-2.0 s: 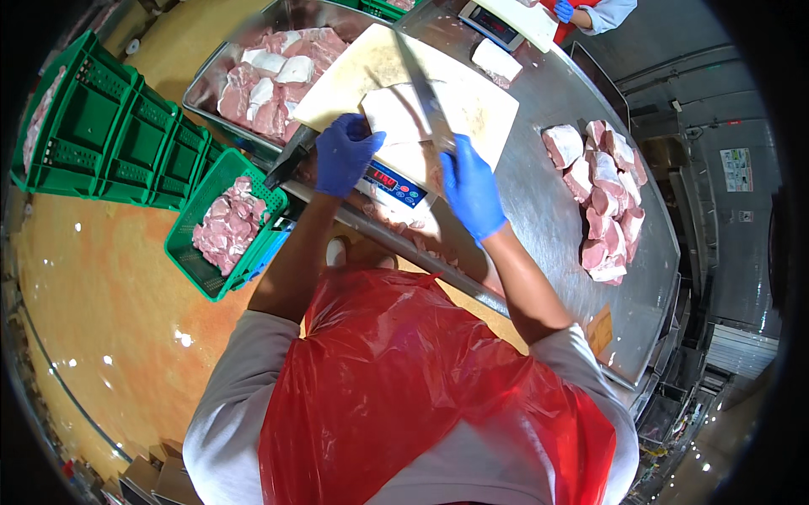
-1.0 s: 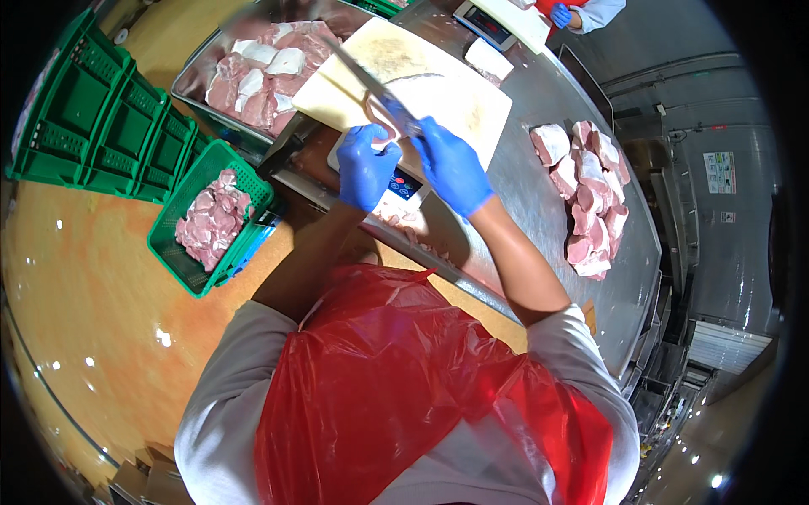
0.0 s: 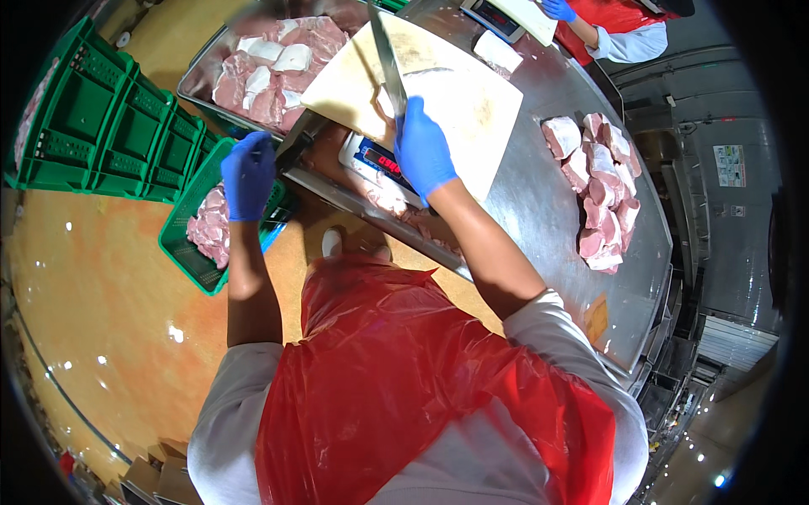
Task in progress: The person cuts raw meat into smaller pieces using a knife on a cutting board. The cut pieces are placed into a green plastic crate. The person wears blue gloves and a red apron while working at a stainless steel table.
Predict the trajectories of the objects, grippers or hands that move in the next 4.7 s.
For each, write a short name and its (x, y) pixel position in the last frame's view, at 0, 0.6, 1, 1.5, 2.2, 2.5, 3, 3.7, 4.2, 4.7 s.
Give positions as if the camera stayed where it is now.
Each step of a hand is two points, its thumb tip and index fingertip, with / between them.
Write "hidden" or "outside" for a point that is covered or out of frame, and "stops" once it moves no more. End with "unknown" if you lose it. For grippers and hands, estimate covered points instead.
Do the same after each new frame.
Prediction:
large black-handled butcher knife: (393, 82) (431, 116) (416, 154) (525, 167) (468, 153) (399, 78) (492, 180) (508, 188) (543, 160) (476, 156)
pork loin chunk with white fat cap: (427, 98) (418, 106) (424, 106) (427, 104) (427, 101) (428, 88) (431, 99) (431, 99) (432, 110) (442, 105)
left hand: (267, 140)/(266, 133) (386, 115)/(376, 116) (355, 122)/(345, 124) (405, 98)/(402, 54) (399, 130)/(397, 112) (403, 132)/(394, 133) (381, 136)/(379, 130) (334, 142)/(330, 140) (446, 92)/(409, 53) (418, 139)/(425, 112)
right hand: (400, 125)/(409, 114) (446, 178)/(451, 162) (438, 198)/(442, 183) (509, 210)/(518, 204) (475, 213)/(484, 208) (421, 128)/(425, 113) (538, 224)/(537, 212) (540, 216)/(540, 203) (524, 191)/(522, 191) (488, 202)/(495, 197)

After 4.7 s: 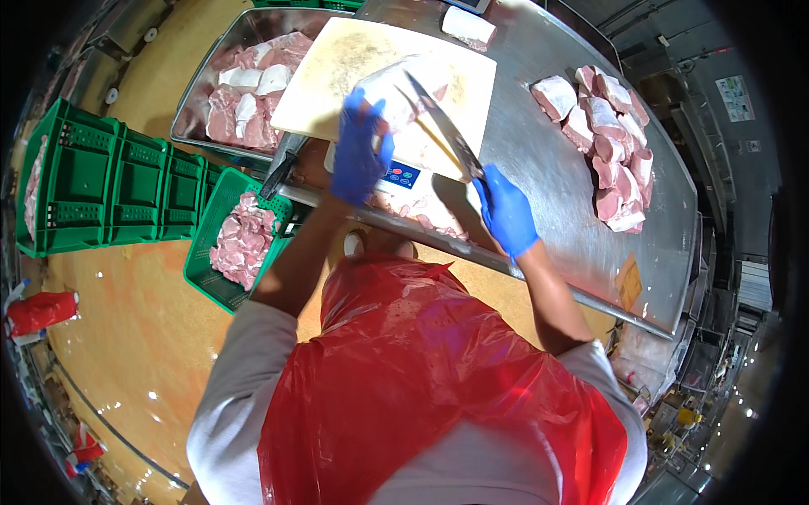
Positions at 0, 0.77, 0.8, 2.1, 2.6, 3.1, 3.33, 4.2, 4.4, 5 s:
large black-handled butcher knife: (453, 136) (503, 158) (501, 152) (538, 166) (512, 123) (527, 119) (448, 70) (591, 230) (571, 266) (581, 312)
left hand: (389, 133)/(387, 105) (365, 164)/(359, 148) (382, 160)/(376, 143) (222, 201)/(216, 196) (397, 183)/(405, 172) (247, 291)/(244, 290) (259, 295)/(263, 297) (455, 154)/(462, 134) (573, 206)/(589, 192) (588, 176)/(585, 156)
right hand: (475, 182)/(482, 175) (535, 196)/(539, 185) (529, 192)/(534, 182) (539, 202)/(544, 184) (508, 165)/(514, 158) (518, 129)/(511, 121) (447, 72)/(441, 69) (570, 249)/(564, 255) (556, 278)/(549, 281) (571, 317)/(565, 317)

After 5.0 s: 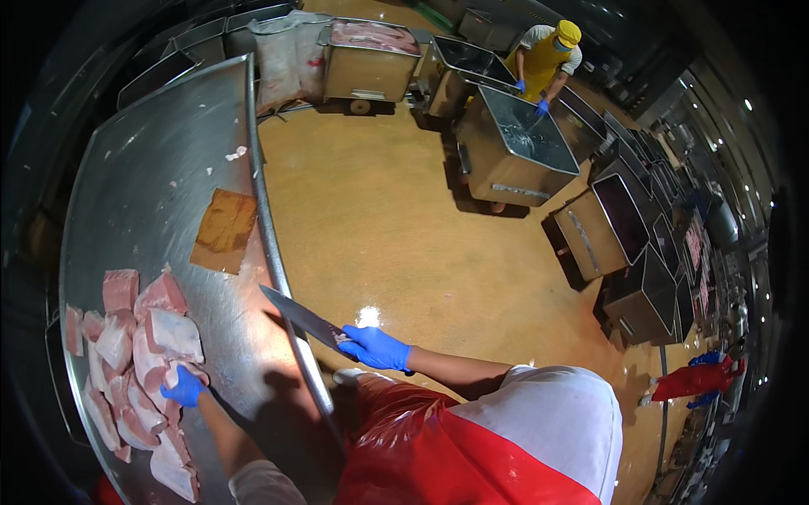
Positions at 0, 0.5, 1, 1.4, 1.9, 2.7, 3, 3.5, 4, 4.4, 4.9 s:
large black-handled butcher knife: (322, 331) (299, 390) outside outside outside outside outside outside outside outside outside
pink pork loin chunk: (185, 376) (303, 501) outside outside outside outside outside outside outside outside outside
left hand: (180, 370)/(169, 385) outside outside outside outside outside outside outside outside outside outside
right hand: (342, 354)/(345, 348) (323, 401)/(327, 396) outside outside outside outside outside outside outside outside outside

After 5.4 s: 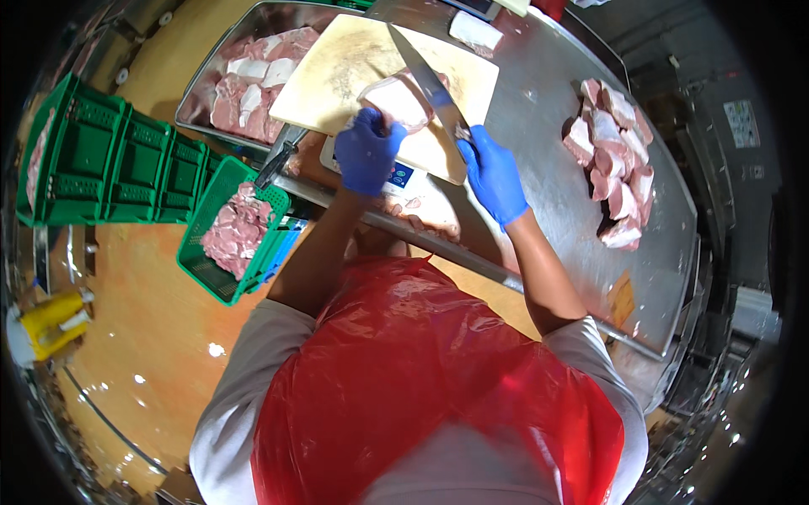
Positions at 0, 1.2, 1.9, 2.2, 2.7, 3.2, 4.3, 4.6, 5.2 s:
large black-handled butcher knife: (440, 101) (382, 109) (460, 137) (471, 150) (474, 92) outside (564, 324) (557, 338) (587, 223)
pink pork loin chunk: (402, 101) (406, 97) (410, 102) (410, 102) (413, 105) (291, 41) hidden hidden hidden
thick pork chunk with white fat cap: hidden hidden hidden hidden hidden hidden (605, 199) (601, 210) (453, 78)
narrow strip of pork: hidden (380, 132) (419, 155) (414, 158) (255, 186) hidden hidden hidden hidden
left hand: (392, 121)/(379, 125) (385, 148)/(378, 142) (426, 170)/(427, 176) (423, 174)/(423, 191) (256, 213)/(260, 214) (244, 237)/(240, 227) (597, 220)/(598, 201) (593, 207)/(592, 201) (446, 85)/(452, 90)
right hand: (462, 145)/(469, 140) (435, 147)/(437, 135) (499, 173)/(506, 167) (506, 165)/(501, 158) (466, 122)/(460, 121) outside (555, 335)/(547, 337) (548, 338)/(542, 338) (575, 238)/(569, 243)

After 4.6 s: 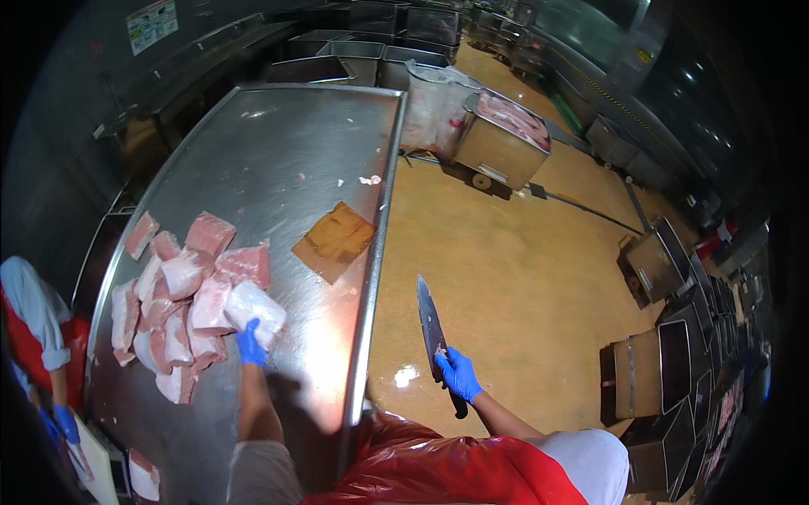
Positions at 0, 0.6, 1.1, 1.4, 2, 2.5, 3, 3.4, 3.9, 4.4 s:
large black-handled butcher knife: (434, 338) (277, 435) outside outside outside outside outside outside outside outside
thick pork chunk with white fat cap: (255, 312) outside outside outside outside outside outside outside outside outside
left hand: (255, 322)/(251, 311) outside outside outside outside outside unknown
right hand: (436, 356)/(437, 360) (303, 445)/(312, 444) outside outside outside outside outside outside outside outside

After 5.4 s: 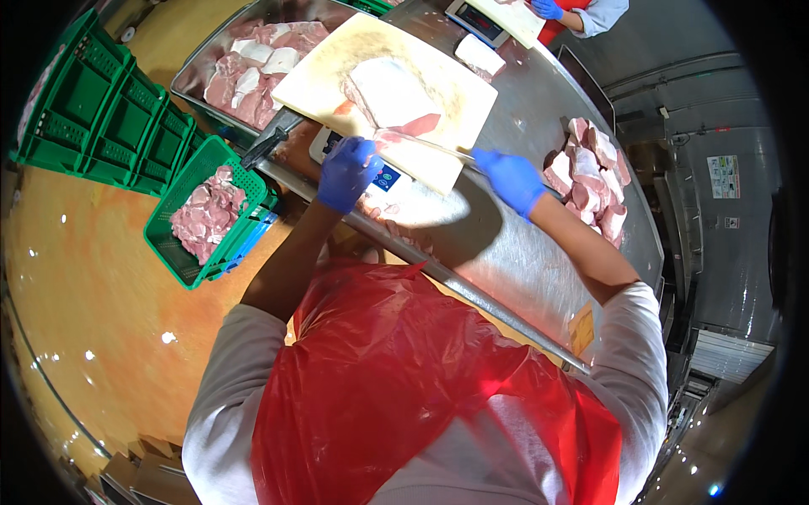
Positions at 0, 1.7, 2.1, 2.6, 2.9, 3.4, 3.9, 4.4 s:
large black-handled butcher knife: (455, 154) (493, 186) (378, 162) (500, 129) (509, 121) (423, 152) (444, 147) (369, 134)
thick pork chunk with white fat cap: (392, 98) (419, 97) (418, 94) (418, 94) (418, 94) (425, 98) (429, 107) (434, 96)
small thin slice of pork: hidden (463, 161) (306, 106) hidden hidden hidden hidden hidden
left hand: (374, 159)/(368, 154) (427, 79)/(436, 69) (314, 107)/(257, 80) (168, 153)/(159, 161) (423, 92)/(391, 59) (427, 73)/(453, 71) (431, 91)/(434, 91) (367, 136)/(366, 98)
right hand: (485, 168)/(476, 159) (516, 212)/(519, 204) (414, 201)/(419, 190) (496, 164)/(502, 163) (505, 157)/(511, 160) (456, 184)/(459, 179) (482, 178)/(479, 164) (396, 181)/(396, 172)

